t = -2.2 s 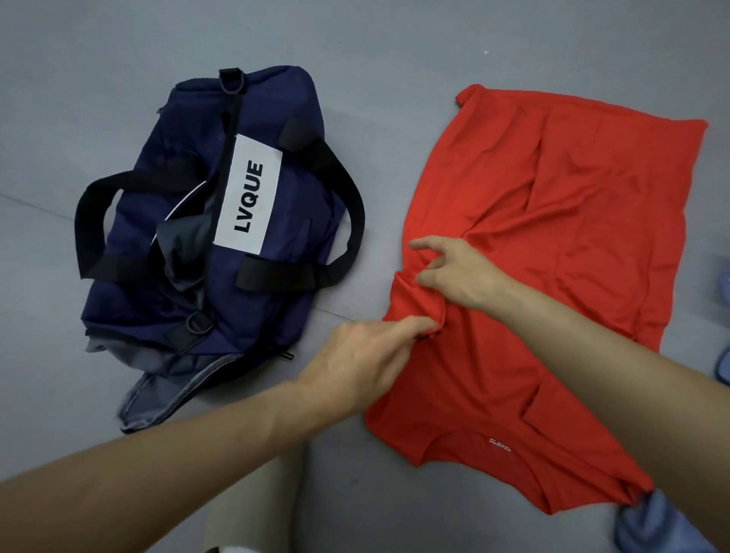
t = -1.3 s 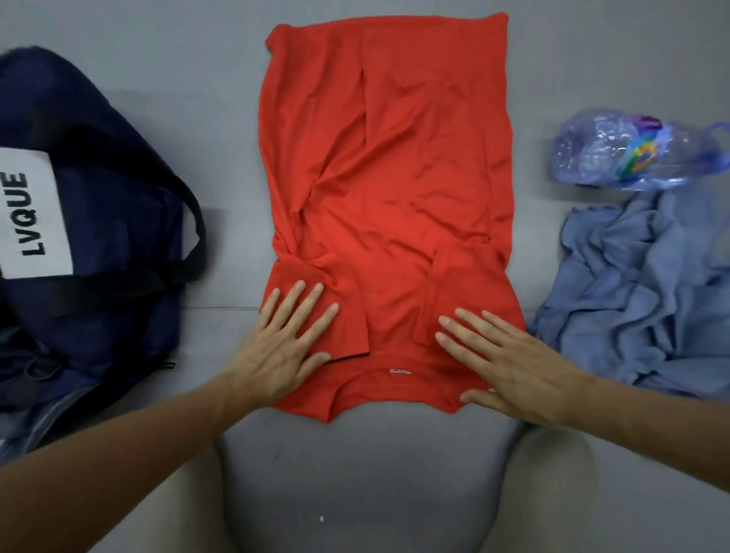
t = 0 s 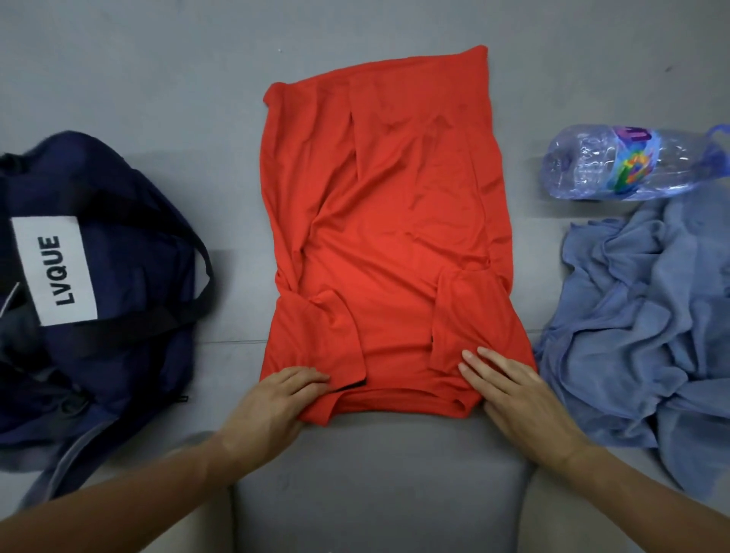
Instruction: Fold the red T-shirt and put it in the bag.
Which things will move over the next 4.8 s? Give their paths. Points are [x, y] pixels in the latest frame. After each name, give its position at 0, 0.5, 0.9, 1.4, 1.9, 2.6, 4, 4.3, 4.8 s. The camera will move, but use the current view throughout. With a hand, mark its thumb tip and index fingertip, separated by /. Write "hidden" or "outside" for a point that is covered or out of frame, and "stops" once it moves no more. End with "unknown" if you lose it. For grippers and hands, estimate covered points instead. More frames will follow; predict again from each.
red T-shirt: [390, 239] [385, 234] [384, 187] [378, 192] [381, 232] [378, 231] [370, 212] [396, 236] [362, 232]
left hand: [296, 419]/[328, 389] [283, 305]/[320, 288] [277, 101]/[279, 82] [346, 233]/[321, 200] [341, 309]/[351, 267] [284, 330]/[292, 317] [331, 226]/[316, 189] [327, 283]/[340, 257] [319, 334]/[328, 305]
right hand: [492, 400]/[462, 370] [473, 309]/[449, 300] [450, 77]/[439, 77] [442, 206]/[450, 170] [400, 351]/[393, 301] [449, 343]/[430, 320] [400, 255]/[412, 232] [388, 351]/[379, 310] [408, 338]/[385, 294]

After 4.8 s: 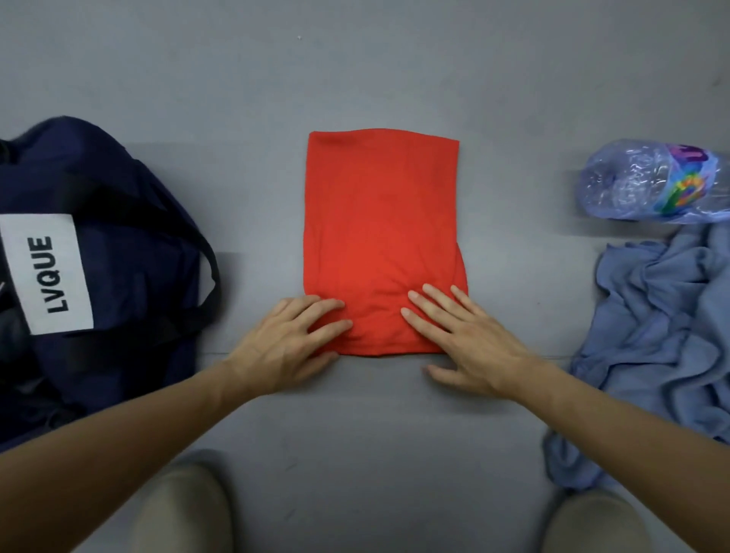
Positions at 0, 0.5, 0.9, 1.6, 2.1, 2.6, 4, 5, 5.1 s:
red T-shirt: [383, 242] [385, 224] [390, 238] [392, 236] [385, 256] [385, 252] [183, 211] outside outside
left hand: [333, 349]/[343, 319] [314, 303]/[325, 290] [330, 260]/[328, 233] [333, 298]/[352, 263] [341, 262]/[320, 275] [345, 314]/[346, 266] [249, 227]/[230, 196] outside outside
right hand: [428, 358]/[405, 309] [437, 302]/[417, 291] [440, 266]/[434, 232] [432, 311]/[410, 257] [431, 271]/[430, 237] [425, 306]/[420, 249] [247, 271]/[241, 154] outside outside

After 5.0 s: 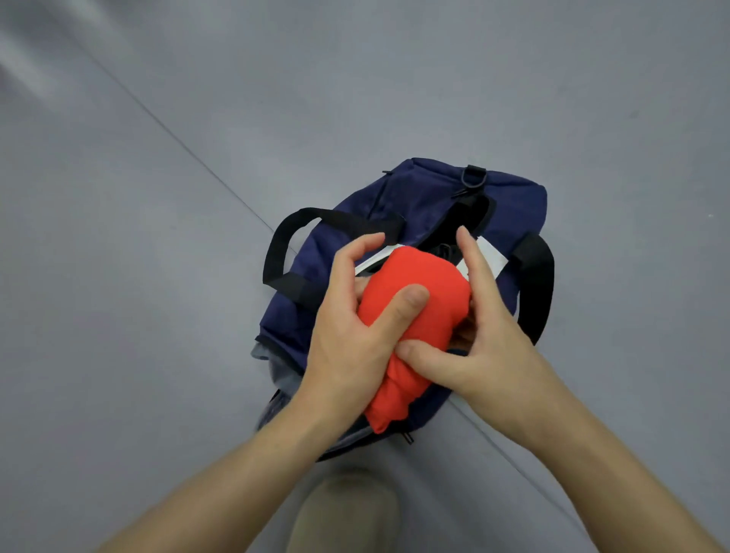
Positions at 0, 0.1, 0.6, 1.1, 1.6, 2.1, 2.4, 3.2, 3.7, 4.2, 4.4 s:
red T-shirt: [413, 319] [410, 322] [351, 317] [368, 324] [378, 327] [480, 366] [494, 428] [516, 418] [555, 399] stops
navy duffel bag: [405, 274] [405, 274] [405, 274] [409, 284] [413, 285] [416, 295] [422, 329] [421, 332] [411, 337] [435, 307] [431, 308]
left hand: [431, 292]/[389, 234] [423, 326]/[380, 248] [369, 323]/[334, 275] [376, 324]/[345, 281] [383, 328]/[353, 280] [438, 375]/[477, 320] [455, 425]/[501, 400] [493, 420]/[489, 347] [405, 320]/[399, 294] [489, 156]/[484, 154] [479, 201]/[475, 193]
right hand: [397, 348]/[458, 225] [392, 345]/[452, 240] [423, 343]/[411, 275] [416, 330]/[426, 281] [419, 316]/[460, 327] [509, 382]/[522, 313] [531, 402]/[556, 324] [521, 432]/[579, 343] [515, 400]/[567, 322] [695, 363]/[669, 254] [620, 390]/[628, 294]

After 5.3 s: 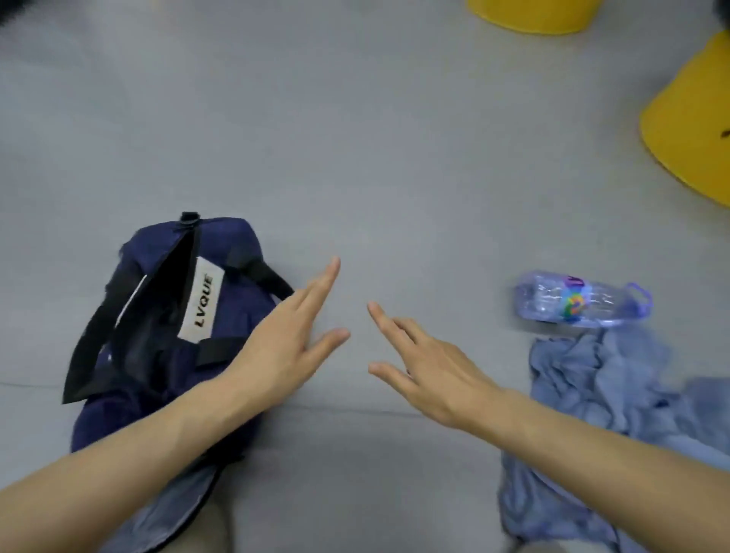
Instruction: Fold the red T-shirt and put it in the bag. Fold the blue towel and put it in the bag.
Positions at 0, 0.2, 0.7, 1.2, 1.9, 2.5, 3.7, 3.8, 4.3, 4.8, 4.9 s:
blue towel: hidden hidden [627, 399] [607, 394] [552, 340] [374, 300] [380, 306] [397, 299] [391, 282] [386, 311] [387, 307]
left hand: [352, 327]/[336, 255] [471, 382]/[481, 301] [578, 428]/[606, 373] [570, 413]/[574, 406] [630, 283]/[645, 284] [266, 1]/[341, 42] [162, 133]/[271, 88] [131, 123]/[244, 93] [225, 166]/[239, 153] [82, 176]/[119, 173] [109, 147]/[133, 178]
right hand: [370, 361]/[372, 298] [512, 367]/[529, 310] [610, 430]/[621, 393] [622, 421]/[609, 405] outside/[689, 240] [527, 285]/[551, 332] unknown

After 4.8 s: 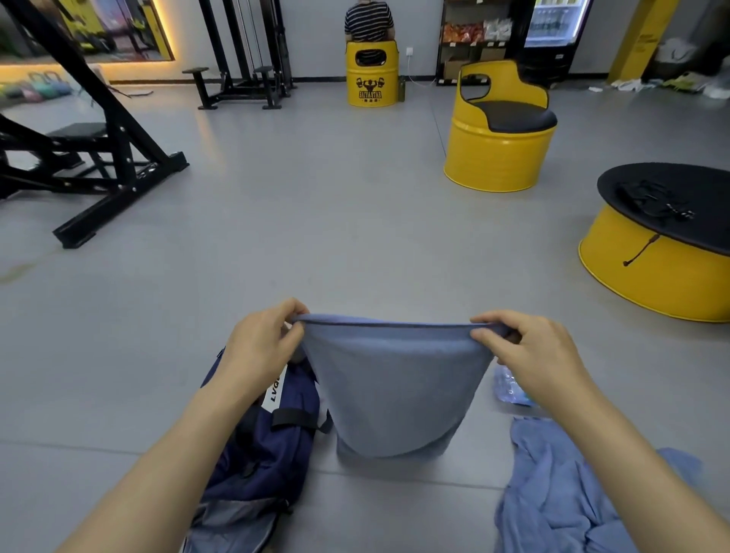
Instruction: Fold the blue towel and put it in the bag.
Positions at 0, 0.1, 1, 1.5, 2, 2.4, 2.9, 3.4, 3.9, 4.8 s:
blue towel: [394, 385] [394, 385] [413, 262] [398, 420] [389, 468] [389, 468] [391, 445] [391, 450] [396, 445] [405, 467]
left hand: [294, 324]/[306, 323] [300, 315]/[306, 324] [336, 211]/[342, 218] [344, 453]/[337, 462] [369, 479]/[352, 486] [372, 358]/[374, 342] [361, 347]/[363, 343] [354, 355]/[357, 359] [359, 342]/[361, 338] [334, 510]/[349, 496]
right hand: [476, 332]/[468, 325] [478, 338]/[467, 330] [520, 246]/[509, 242] [478, 487]/[475, 484] [444, 521]/[443, 524] [424, 364]/[422, 351] [429, 358]/[428, 346] [432, 367]/[421, 358] [440, 353]/[436, 347] [475, 530]/[456, 513]

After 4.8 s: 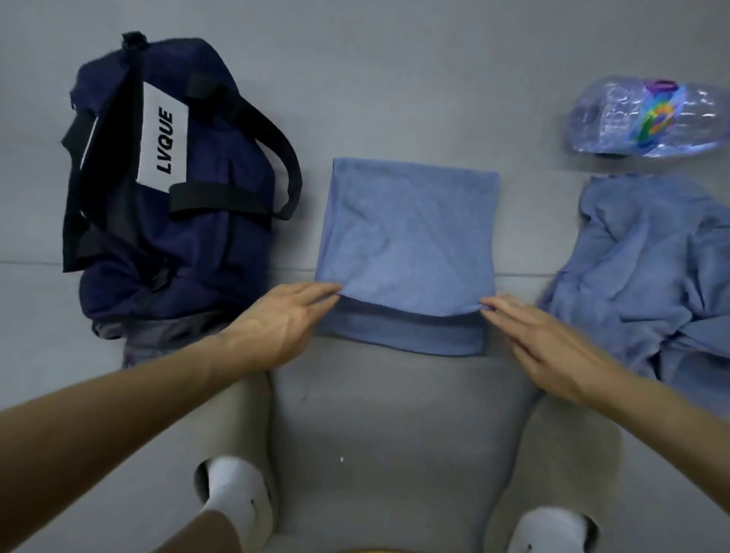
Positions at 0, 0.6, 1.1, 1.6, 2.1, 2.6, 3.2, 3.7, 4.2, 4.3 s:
blue towel: [411, 253] [402, 292] [400, 307] [412, 284] [413, 285] [409, 241] [409, 271] [401, 255] [401, 243] [402, 245]
left hand: [307, 320]/[328, 299] [292, 378]/[309, 364] [387, 257]/[396, 216] [367, 193]/[374, 169] [350, 186]/[360, 183] [337, 133]/[339, 134] [333, 268]/[332, 267] [402, 233]/[392, 194] [401, 314]/[415, 284] [388, 324]/[407, 290]
right hand: [512, 336]/[483, 312] [482, 421]/[460, 403] [443, 282]/[447, 241] [473, 196]/[460, 173] [496, 189]/[490, 184] [508, 135]/[504, 135] [484, 293]/[484, 291] [454, 264]/[451, 232] [448, 328]/[430, 292] [463, 320]/[430, 292]

